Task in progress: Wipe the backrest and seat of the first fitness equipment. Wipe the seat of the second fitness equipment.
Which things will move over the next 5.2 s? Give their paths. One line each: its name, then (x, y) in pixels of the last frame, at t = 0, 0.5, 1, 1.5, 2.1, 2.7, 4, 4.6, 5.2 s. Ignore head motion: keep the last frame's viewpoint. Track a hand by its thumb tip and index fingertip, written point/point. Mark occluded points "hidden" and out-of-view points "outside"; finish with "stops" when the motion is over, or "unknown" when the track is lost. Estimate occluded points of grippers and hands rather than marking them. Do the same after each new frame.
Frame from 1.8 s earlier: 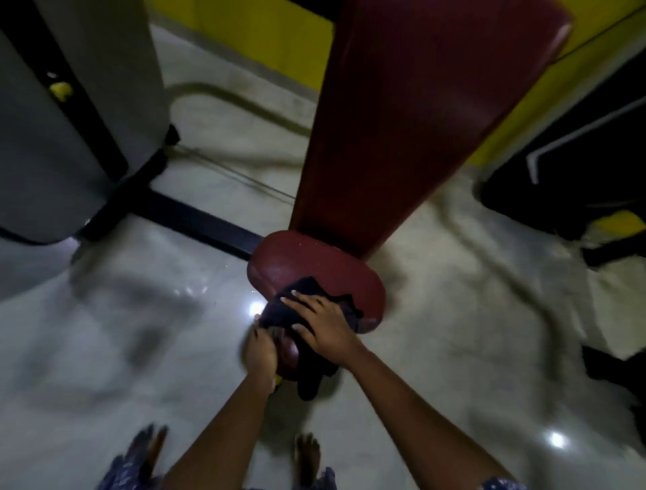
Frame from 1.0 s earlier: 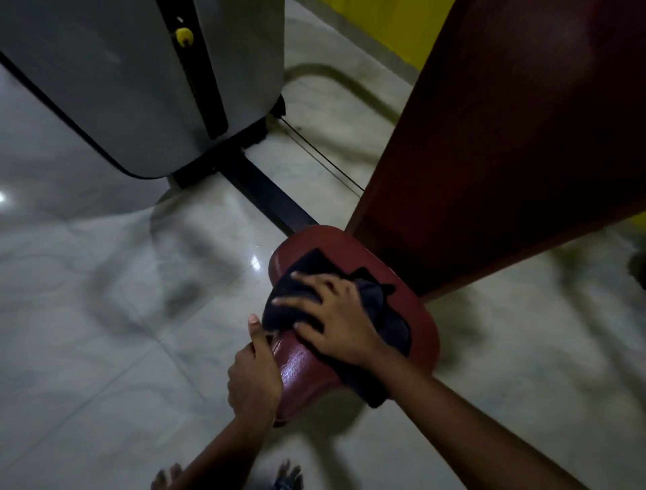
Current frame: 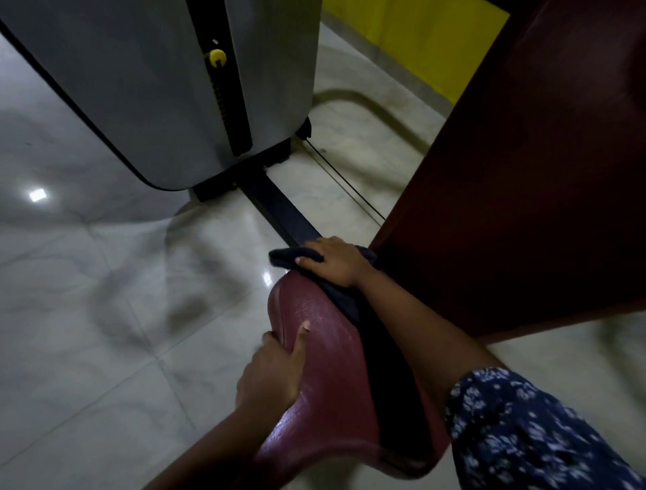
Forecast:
dark navy cleaning cloth: (338, 283) (364, 303) (381, 326) (425, 442) (334, 452) (286, 478) (346, 365) outside outside
left hand: (305, 320)/(281, 338) (312, 325)/(280, 338) (315, 326)/(280, 338) (318, 326)/(278, 337) (309, 323)/(278, 341) (277, 327)/(295, 358) (289, 327)/(291, 334) (151, 350)/(195, 339) outside
right hand: (301, 260)/(302, 252) (329, 255)/(336, 240) (363, 275)/(371, 267) (455, 375)/(452, 374) (375, 424)/(413, 476) (263, 402)/(303, 387) (306, 344)/(309, 305) outside/(224, 413) outside

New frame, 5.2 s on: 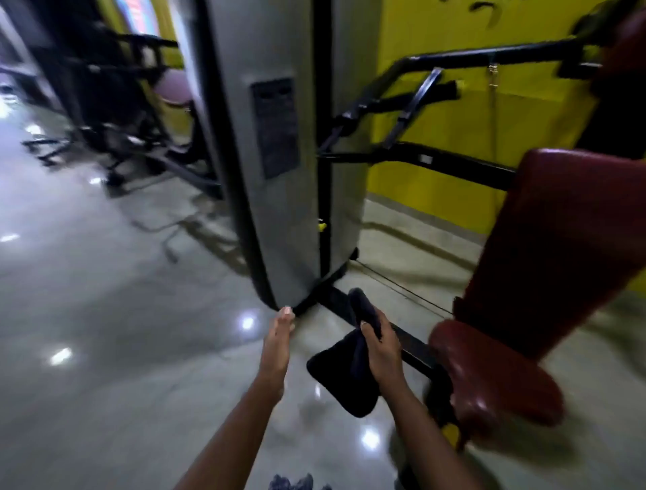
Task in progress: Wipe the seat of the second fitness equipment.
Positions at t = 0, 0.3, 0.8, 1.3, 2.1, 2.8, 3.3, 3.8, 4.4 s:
dark navy cleaning cloth: (348, 362) (209, 327) (49, 262) (9, 179) (63, 119) (124, 88) (150, 80) (164, 85) (172, 76)
left hand: (281, 313)/(283, 305) (121, 303)/(128, 296) outside outside (30, 95)/(41, 99) (107, 68)/(115, 71) (144, 74)/(150, 77) (157, 78)/(167, 85) (161, 81)/(168, 86)
right hand: (354, 320)/(357, 305) (210, 287)/(210, 272) (50, 223)/(46, 212) (10, 152)/(10, 146) (67, 101)/(68, 97) (127, 73)/(131, 72) (146, 75)/(152, 71) (161, 81)/(165, 76) (167, 73)/(172, 67)

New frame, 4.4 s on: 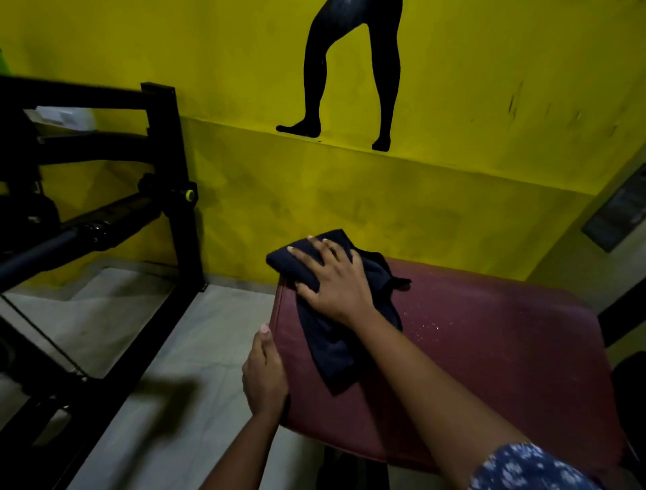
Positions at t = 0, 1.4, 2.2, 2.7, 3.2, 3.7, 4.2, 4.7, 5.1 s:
dark navy cleaning cloth: (336, 305) (380, 338) (455, 406) (470, 372) (563, 373) (584, 383) (590, 408) (577, 440) (525, 455)
left hand: (260, 330)/(261, 324) (344, 370)/(332, 323) (404, 373)/(387, 331) (421, 378)/(410, 330) (424, 379)/(413, 331) (516, 371)/(508, 327) (515, 373)/(509, 329) (518, 374)/(513, 328) (482, 389)/(479, 349)
right hand: (290, 290)/(287, 254) (348, 305)/(348, 269) (429, 394)/(435, 348) (430, 350)/(432, 309) (524, 337)/(546, 308) (553, 339)/(567, 308) (580, 353)/(611, 326) (583, 391)/(598, 372) (575, 438)/(622, 467)

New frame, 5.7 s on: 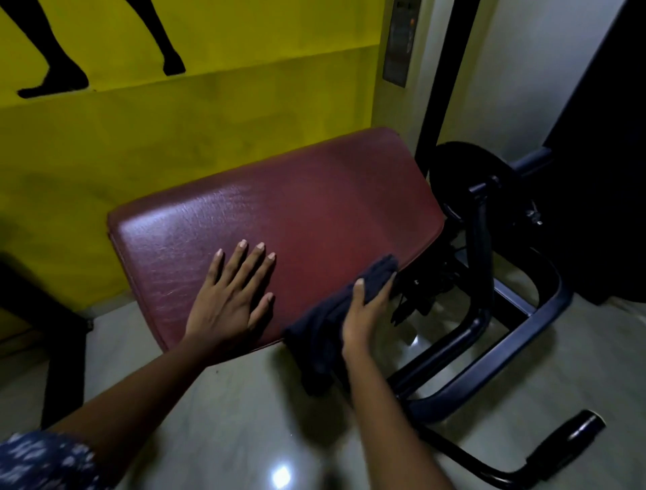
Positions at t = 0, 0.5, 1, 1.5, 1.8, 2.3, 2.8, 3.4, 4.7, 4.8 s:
dark navy cleaning cloth: (331, 323) (270, 341) (302, 431) (320, 343) (273, 349) (233, 371) (131, 296) (141, 315) (43, 252) (58, 211)
left hand: (268, 293)/(266, 255) (239, 297)/(239, 266) (260, 398)/(285, 371) (273, 343)/(287, 321) (220, 341)/(223, 330) (173, 339)/(191, 337) (113, 229)/(138, 255) (124, 256)/(141, 276) outside outside/(4, 164)
right hand: (356, 278)/(388, 273) (282, 312)/(325, 302) (254, 402)/(240, 361) (275, 301)/(241, 289) (273, 296)/(240, 286) (223, 284)/(197, 255) (167, 251)/(157, 211) (164, 250)/(156, 214) (18, 206)/(42, 183) (44, 169)/(74, 155)

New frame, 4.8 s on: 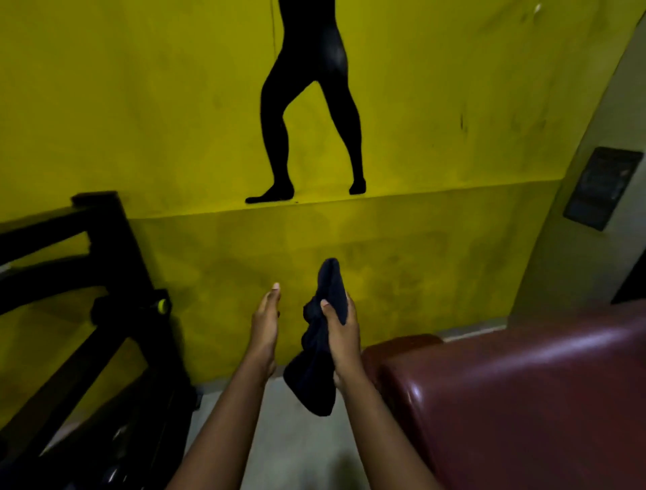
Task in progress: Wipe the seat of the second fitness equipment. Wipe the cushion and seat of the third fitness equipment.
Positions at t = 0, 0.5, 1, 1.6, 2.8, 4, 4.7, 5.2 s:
dark navy cleaning cloth: (317, 341) (343, 286) (390, 257) (468, 265) (596, 304) (502, 324) (464, 334) (427, 351)
left hand: (279, 285)/(279, 284) (330, 242)/(329, 244) (387, 222)/(392, 226) (492, 230)/(505, 236) (605, 268)/outside (543, 309)/(619, 330) (534, 308)/(604, 334) (471, 322)/(515, 350)
right hand: (323, 300)/(338, 285) (354, 255)/(366, 251) (403, 239)/(416, 241) (494, 253)/(516, 261) (617, 303)/(639, 301) (543, 328)/(554, 330) (514, 331)/(520, 350) (462, 349)/(466, 372)

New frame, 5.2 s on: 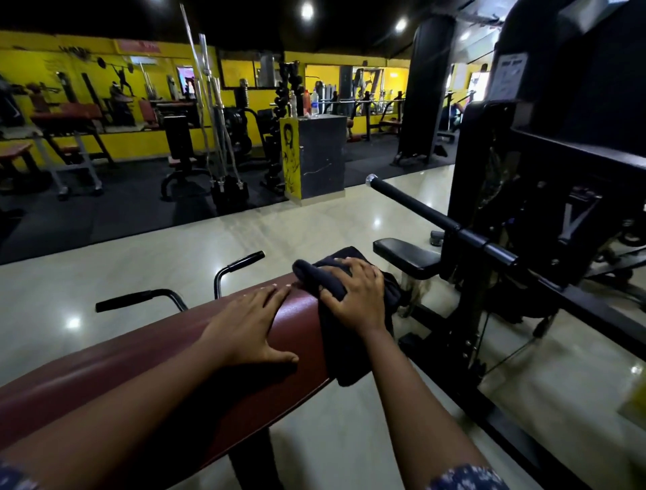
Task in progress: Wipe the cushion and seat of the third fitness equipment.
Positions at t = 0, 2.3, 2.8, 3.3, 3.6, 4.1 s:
dark navy cleaning cloth: (348, 311) hidden outside outside outside outside

